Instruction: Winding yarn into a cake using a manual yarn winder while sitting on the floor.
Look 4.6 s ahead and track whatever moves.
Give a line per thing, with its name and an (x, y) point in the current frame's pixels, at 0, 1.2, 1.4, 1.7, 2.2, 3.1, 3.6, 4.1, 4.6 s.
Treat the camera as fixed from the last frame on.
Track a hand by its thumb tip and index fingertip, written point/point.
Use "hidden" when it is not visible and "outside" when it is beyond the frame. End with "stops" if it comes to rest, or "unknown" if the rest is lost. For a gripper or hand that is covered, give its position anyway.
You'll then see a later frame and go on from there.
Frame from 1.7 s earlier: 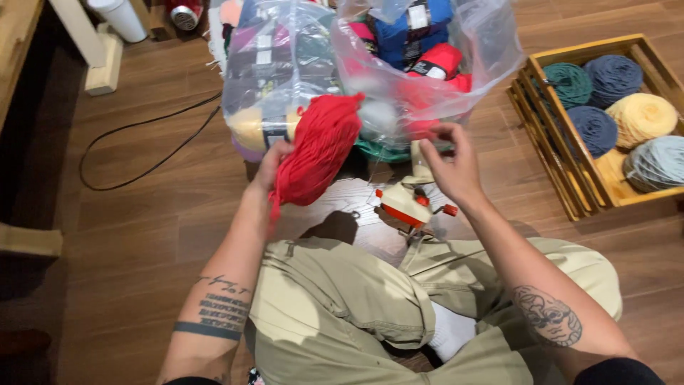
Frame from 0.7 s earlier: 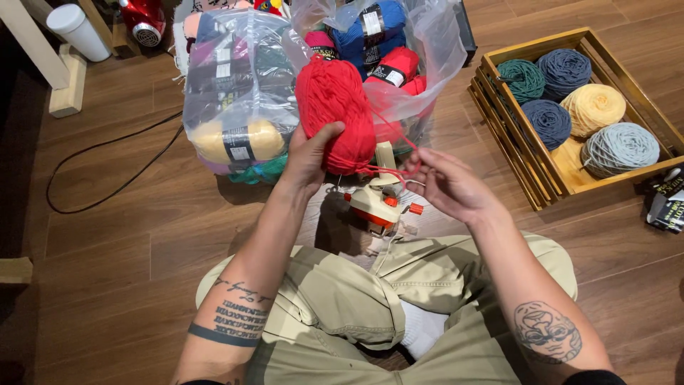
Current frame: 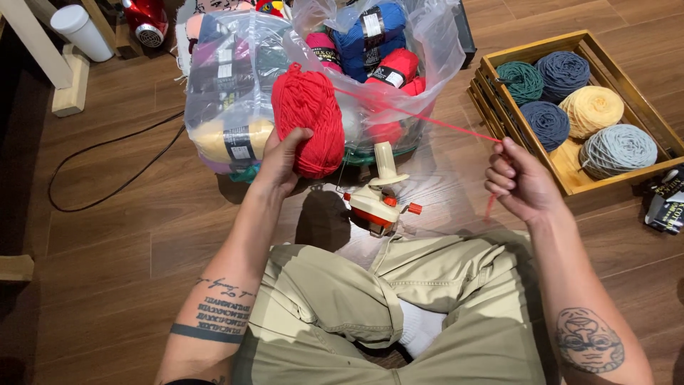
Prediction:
red yarn skein: (309, 120) (428, 168) (451, 158) (444, 158) stops
cream and orange yarn winder: (377, 199) (377, 199) (377, 199) (377, 199) (377, 199) (377, 199) (377, 199) (393, 213) (384, 179)
left hand: (305, 133)/(305, 117) (422, 159)/(427, 155) (452, 154)/(438, 125) (523, 186)/(522, 190) (462, 182)/(463, 192) (453, 181)/(455, 189) (359, 177)/(328, 192) (387, 206)/(370, 199) (380, 199)/(361, 158)
right hand: (508, 140)/(501, 151) (638, 148)/(635, 153) (629, 133)/(621, 137) (556, 122)/(547, 122) (541, 140)/(532, 141) (470, 195)/(451, 165) (442, 178)/(439, 173) (454, 168)/(450, 161) (468, 162)/(459, 151)

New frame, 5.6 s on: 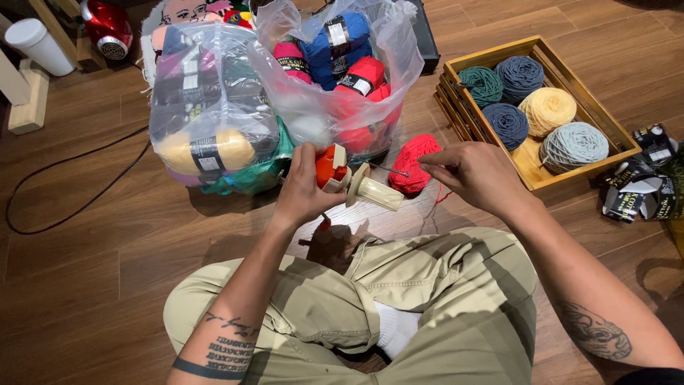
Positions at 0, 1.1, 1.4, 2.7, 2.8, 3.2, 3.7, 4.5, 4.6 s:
cream and orange yarn winder: (344, 176) (337, 179) (334, 179) (340, 200) (338, 197) (343, 222) (339, 209) (338, 219) (343, 216)
left hand: (343, 194)/(325, 150) (347, 194)/(325, 149) (346, 196)/(325, 150) (343, 175)/(334, 181) (343, 175)/(330, 181) (353, 208)/(355, 185) (341, 190)/(340, 181) (354, 223)/(358, 197) (354, 219)/(358, 194)
right hand: (434, 172)/(426, 166) (424, 176)/(419, 174) (421, 176)/(419, 176) (424, 177)/(416, 169) (422, 192)/(409, 187) (414, 159)/(404, 149) (419, 177)/(411, 174) (426, 176)/(427, 182) (420, 163)/(421, 170)

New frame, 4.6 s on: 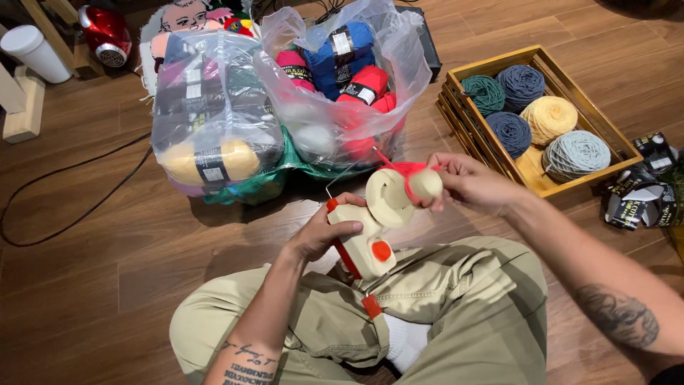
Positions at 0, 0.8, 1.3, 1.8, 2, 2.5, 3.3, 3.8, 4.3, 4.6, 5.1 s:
cream and orange yarn winder: (366, 229) (373, 218) (375, 226) (374, 227) (374, 226) (374, 228) (373, 226) (373, 225) (371, 220) (373, 219) (386, 214)
left hand: (361, 227)/(363, 202) (349, 201)/(361, 184) (358, 210)/(366, 196) (362, 212)/(364, 197) (364, 214)/(364, 199) (370, 216)/(369, 199) (368, 213)/(368, 195) (368, 216)/(367, 195) (363, 213)/(364, 188) (360, 213)/(357, 183) (365, 203)/(361, 171)
right hand: (426, 171)/(427, 177) (419, 157)/(415, 152) (407, 158)/(410, 151) (410, 164)/(404, 160) (409, 162)/(407, 157) (417, 167)/(415, 166) (412, 168)/(412, 164) (410, 165)/(406, 161) (418, 158)/(412, 150) (424, 153)/(421, 138) (408, 174)/(405, 154)

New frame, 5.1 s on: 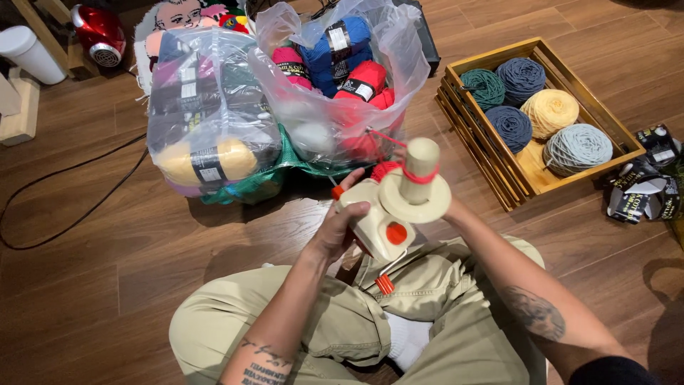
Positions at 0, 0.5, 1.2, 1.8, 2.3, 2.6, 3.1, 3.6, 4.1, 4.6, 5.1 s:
cream and orange yarn winder: (385, 214) (401, 192) (333, 165) (351, 180) (346, 178) (341, 178) (347, 179) (327, 170) (327, 173) (340, 178) (345, 179)
left hand: (364, 203)/(359, 170) (379, 184)/(389, 168) (320, 164)/(322, 156) (341, 182)/(338, 172) (335, 179)/(329, 170) (333, 176)/(324, 168) (339, 181)/(333, 172) (318, 170)/(310, 162) (318, 172)/(313, 170) (340, 178)/(329, 174) (340, 179)/(333, 176)
right hand: (407, 173)/(404, 152) (395, 209)/(389, 197) (392, 198)/(384, 189) (418, 157)/(414, 148) (403, 167)/(397, 168) (398, 180)/(393, 179) (410, 148)/(404, 150) (380, 195)/(376, 191) (379, 207)/(375, 200) (404, 156)/(400, 149) (403, 159)/(401, 154)

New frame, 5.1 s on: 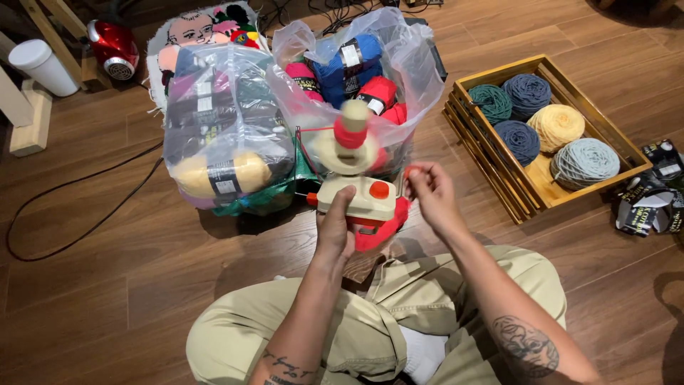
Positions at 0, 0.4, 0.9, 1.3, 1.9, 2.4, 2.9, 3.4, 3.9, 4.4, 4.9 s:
cream and orange yarn winder: (356, 189) (340, 182) (346, 189) (352, 189) (346, 186) (343, 185) (353, 190) (353, 190) (351, 187) (352, 190) (370, 196)
left hand: (352, 189)/(344, 186) (335, 180)/(323, 177) (342, 183)/(330, 180) (349, 185)/(336, 183) (338, 181)/(327, 176) (340, 179)/(326, 180) (350, 181)/(337, 178) (345, 186)/(335, 182) (346, 178)/(333, 176) (354, 192)/(339, 183) (367, 190)/(359, 189)
right hand: (414, 170)/(411, 165) (390, 224)/(385, 216) (406, 183)/(402, 175) (401, 200)/(397, 195) (391, 221)/(387, 215) (395, 216)/(390, 213) (414, 183)/(410, 175) (401, 187)/(397, 181) (395, 221)/(391, 214) (409, 214)/(409, 204) (431, 175)/(429, 165)

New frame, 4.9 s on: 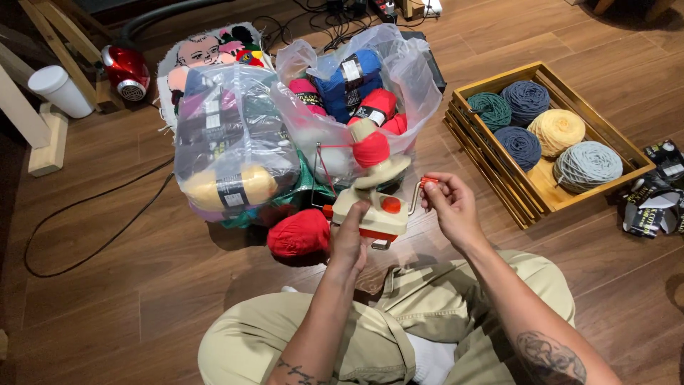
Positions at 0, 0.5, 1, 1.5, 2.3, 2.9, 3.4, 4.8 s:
cream and orange yarn winder: (370, 205) (348, 198) (350, 199) (364, 206) (358, 199) (327, 192) (346, 201) (332, 222)
left hand: (367, 199)/(359, 199) (343, 197)/(335, 195) (343, 196)/(333, 191) (361, 202)/(353, 199) (356, 199)/(345, 194) (324, 188)/(312, 187) (318, 194)/(337, 186) (305, 206)/(345, 184)
right hand: (429, 183)/(427, 173) (390, 235)/(388, 225) (410, 207)/(408, 197) (421, 183)/(420, 177) (417, 174)/(418, 168) (385, 227)/(382, 219) (382, 208)/(370, 206) (376, 206)/(369, 197)

